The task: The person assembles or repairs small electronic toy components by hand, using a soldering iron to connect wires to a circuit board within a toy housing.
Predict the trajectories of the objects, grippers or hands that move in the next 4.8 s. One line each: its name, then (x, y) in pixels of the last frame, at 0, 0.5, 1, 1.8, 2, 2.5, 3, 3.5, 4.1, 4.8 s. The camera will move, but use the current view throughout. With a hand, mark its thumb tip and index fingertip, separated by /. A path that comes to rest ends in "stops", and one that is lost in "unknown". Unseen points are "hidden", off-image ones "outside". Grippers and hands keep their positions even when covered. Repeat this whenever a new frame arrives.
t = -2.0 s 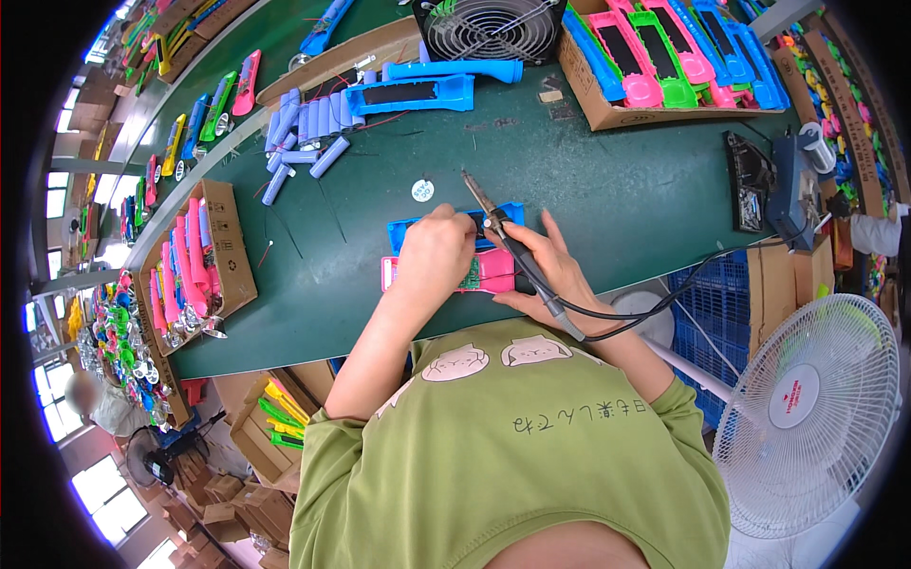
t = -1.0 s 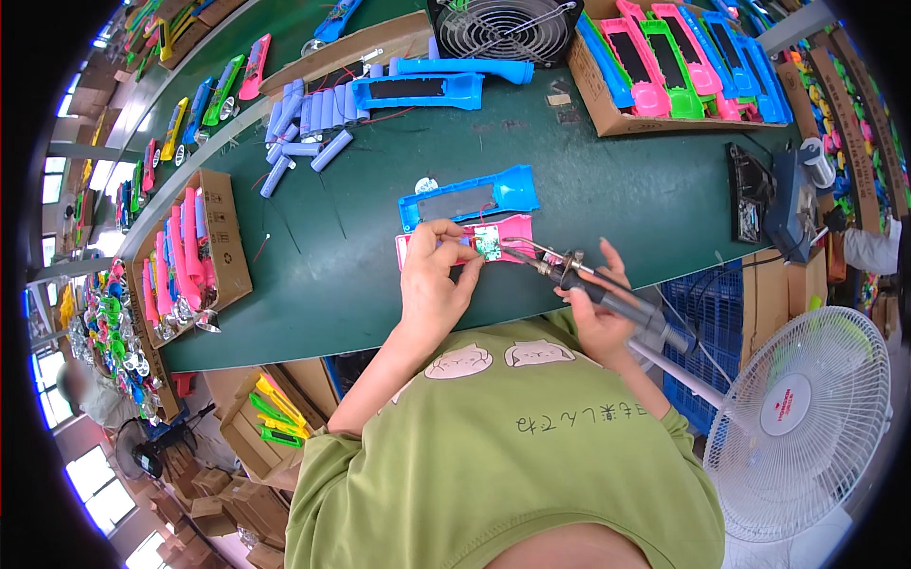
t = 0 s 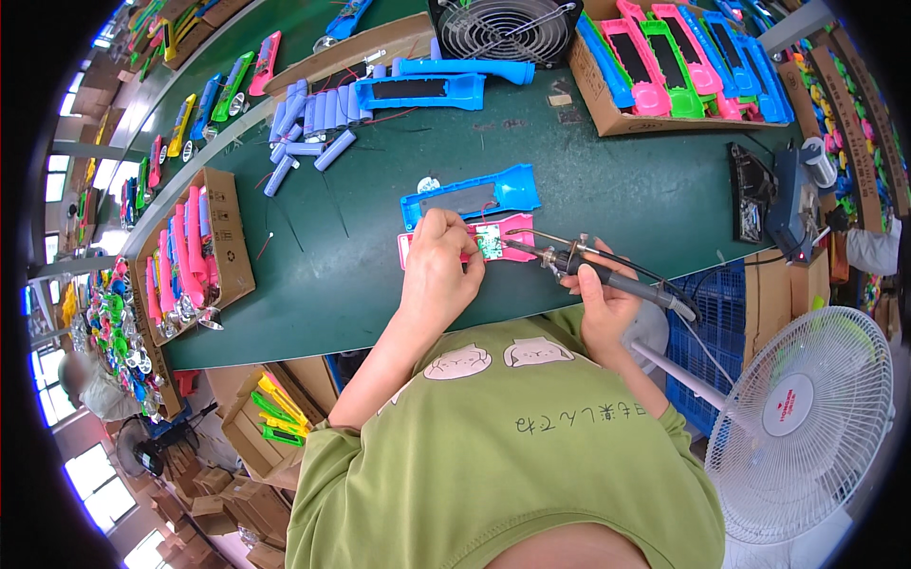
soldering iron: (601, 275) (602, 284) (599, 286) (596, 292) (595, 289) (637, 269) (681, 259) (682, 231) (679, 234) (727, 177)
blue flashlight cover with solar panel: (468, 198) (468, 198) (468, 198) (468, 198) (468, 198) (474, 196) (462, 221) (251, 30) (257, 26) (271, 22)
pink flashlight housing with battery and circuit board: (468, 240) (468, 243) (468, 243) (468, 243) (468, 243) (468, 243) (475, 249) (268, 31) (274, 18) (285, 22)
green flashlight housing with battery and circuit board: (232, 87) (232, 87) (232, 87) (232, 87) (232, 87) (232, 87) (232, 87) hidden hidden (211, 87)
left hand: (472, 254)/(468, 250) (460, 268)/(460, 258) (450, 274)/(454, 263) (473, 277)/(484, 264) (474, 275)/(483, 262) (433, 219)/(438, 201) (432, 266)/(415, 250) (255, 74)/(224, 75) (284, 47)/(270, 38) (211, 64)/(203, 45)
right hand: (576, 274)/(581, 255) (577, 282)/(585, 260) (568, 285)/(575, 264) (568, 290)/(575, 269) (567, 288)/(574, 267) (621, 264)/(629, 245) (668, 248)/(674, 237) (673, 224)/(675, 214) (670, 223)/(671, 217) (715, 146)/(738, 123)

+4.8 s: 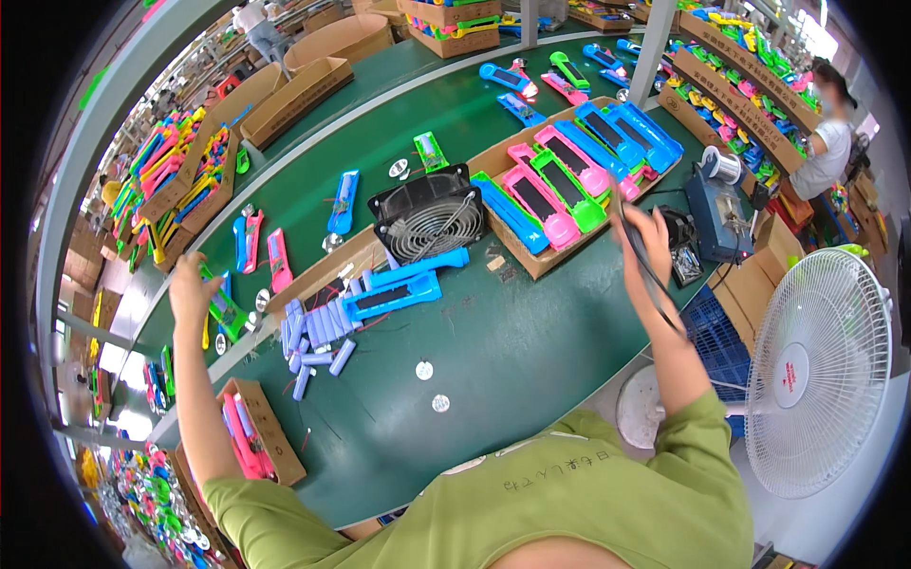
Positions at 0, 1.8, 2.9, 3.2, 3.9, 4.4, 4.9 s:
soldering iron: (639, 253) (550, 335) (526, 376) (539, 373) (557, 373) (556, 373) (546, 384)
green flashlight housing with battery and circuit board: (222, 304) (460, 432) stops
pink flashlight cover with solar panel: (576, 161) (500, 359) (478, 397) (480, 397) (486, 395) (487, 394) (465, 399)
left hand: (214, 281)/(203, 263) (436, 405)/(435, 395) (443, 406)/(444, 403) (443, 406)/(442, 403) (441, 407)/(440, 403) (484, 432)/(493, 420) (475, 404)/(478, 399)
right hand: (622, 233)/(628, 207) (548, 334)/(534, 320) (510, 383)/(507, 376) (526, 379)/(523, 368) (543, 398)/(543, 364) (542, 397)/(543, 360) (531, 400)/(527, 372)

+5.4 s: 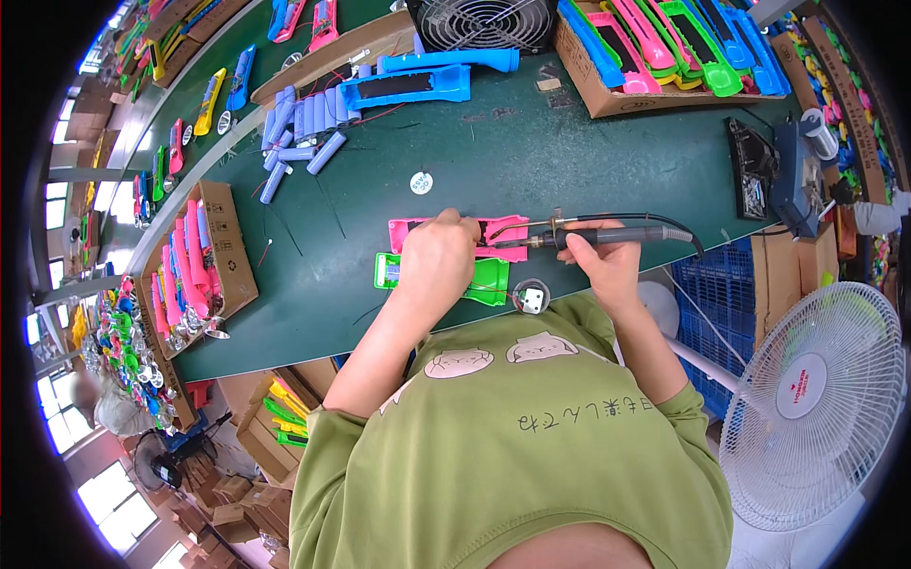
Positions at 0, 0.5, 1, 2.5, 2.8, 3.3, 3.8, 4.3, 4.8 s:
soldering iron: (581, 236) (580, 241) (521, 266) (584, 280) (582, 278) (593, 285) (588, 288) stops
green flashlight housing with battery and circuit board: (444, 276) (444, 276) (444, 278) (461, 246) stops
pink flashlight cover with solar panel: (460, 236) (459, 236) (459, 235) (471, 198) stops
left hand: (467, 239)/(469, 238) (468, 238)/(470, 236) (467, 238)/(468, 234) (467, 264)/(464, 261) (465, 263)/(462, 260) (464, 262)/(460, 256) (381, 293)/(394, 278) (463, 277)/(472, 261) (465, 279)/(474, 259)
right hand: (569, 239)/(569, 225) (566, 244)/(568, 230) (502, 306)/(511, 237) (561, 283)/(569, 261) (560, 283)/(566, 260) (569, 284)/(577, 266) (559, 291)/(568, 269) stops

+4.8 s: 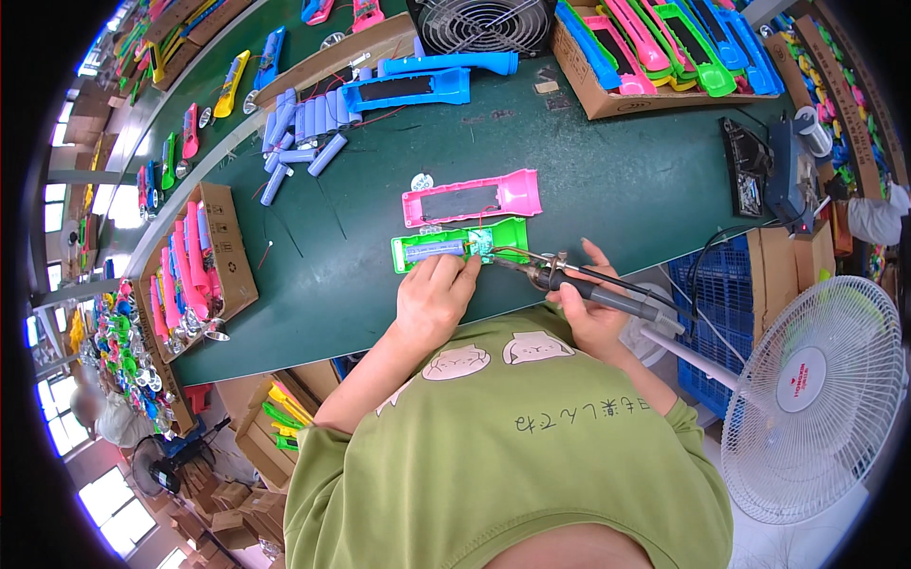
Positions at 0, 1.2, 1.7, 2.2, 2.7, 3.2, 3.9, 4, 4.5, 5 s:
soldering iron: (584, 287) (640, 264) (669, 231) (675, 226) (674, 238) (734, 156) (745, 120) (706, 140) (565, 224) (570, 229)
green flashlight housing with battery and circuit board: (460, 246) (460, 246) (473, 239) (267, 10) (292, 24) stops
pink flashlight cover with solar panel: (471, 199) (465, 197) (461, 216) (237, 13) (276, 21) stops
yellow flashlight housing with battery and circuit board: (231, 84) (231, 84) (231, 84) (244, 81) (253, 79) (215, 100) (444, 253) (446, 251) (443, 269) (443, 269)
green flashlight cover with solar panel: (695, 47) (695, 47) (695, 47) (695, 47) (695, 47) (691, 45) (670, 54) (619, 92) (493, 223) (479, 230)
left hand: (466, 280)/(474, 259) (402, 202)/(409, 177) (440, 269)/(412, 254) (263, 39)/(237, 47) (259, 51)/(253, 47) (221, 89)/(210, 67) (402, 240)/(393, 240) (415, 244)/(413, 240) (478, 263)/(478, 255) (433, 230)/(433, 228)
right hand: (560, 289)/(568, 272) (622, 259)/(632, 240) (654, 224)/(664, 207) (654, 212)/(673, 197) (657, 216)/(676, 202) (714, 130)/(732, 117) (697, 104)/(729, 75) (659, 143)/(701, 106) (540, 242)/(541, 193) (542, 235)/(546, 220)

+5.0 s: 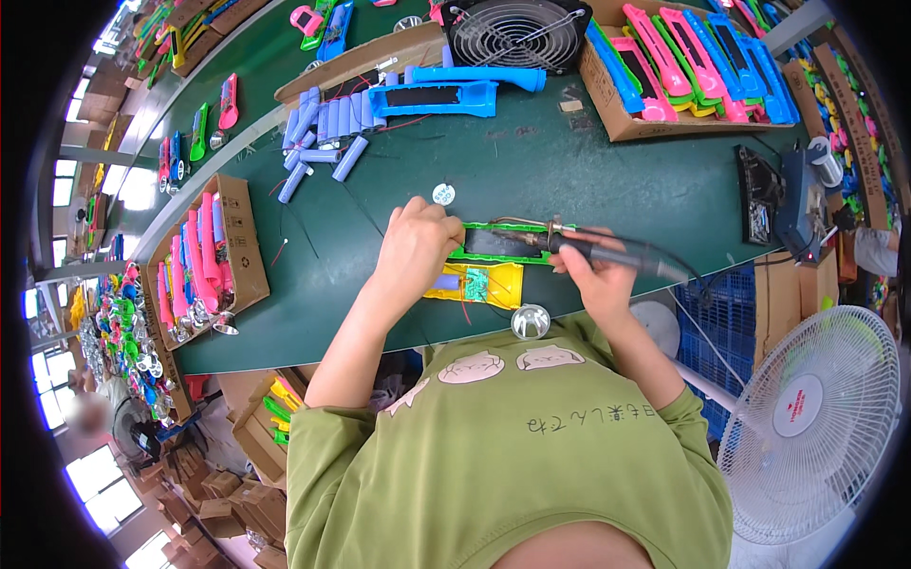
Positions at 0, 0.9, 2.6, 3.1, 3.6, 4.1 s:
soldering iron: (587, 249) (568, 234) (580, 263) (602, 244) (593, 244) (561, 273)
green flashlight cover with solar panel: (497, 243) (496, 243) (480, 246) stops
left hand: (451, 240)/(452, 238) (452, 238)/(453, 237) (485, 255)/(489, 248) (487, 248)/(485, 248) stops
right hand: (559, 253)/(564, 238) (547, 237)/(545, 229) (553, 274)/(564, 236) (587, 248)/(590, 235) (577, 249)/(577, 236) (530, 295)/(557, 246)

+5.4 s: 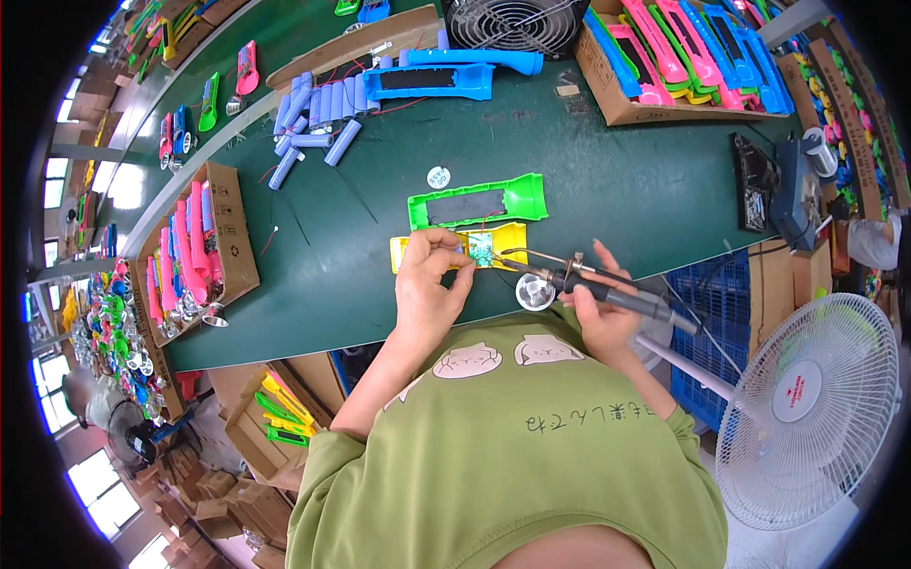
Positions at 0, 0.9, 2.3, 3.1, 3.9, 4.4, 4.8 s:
soldering iron: (595, 290) (584, 274) (590, 291) (590, 296) (596, 289) (623, 286) (588, 302)
right hand: (569, 289)/(577, 273) (556, 275)/(565, 258) (562, 292)/(569, 272) (557, 293)/(566, 278) (565, 286)/(574, 269) (596, 279)/(607, 264) (551, 296)/(561, 282)

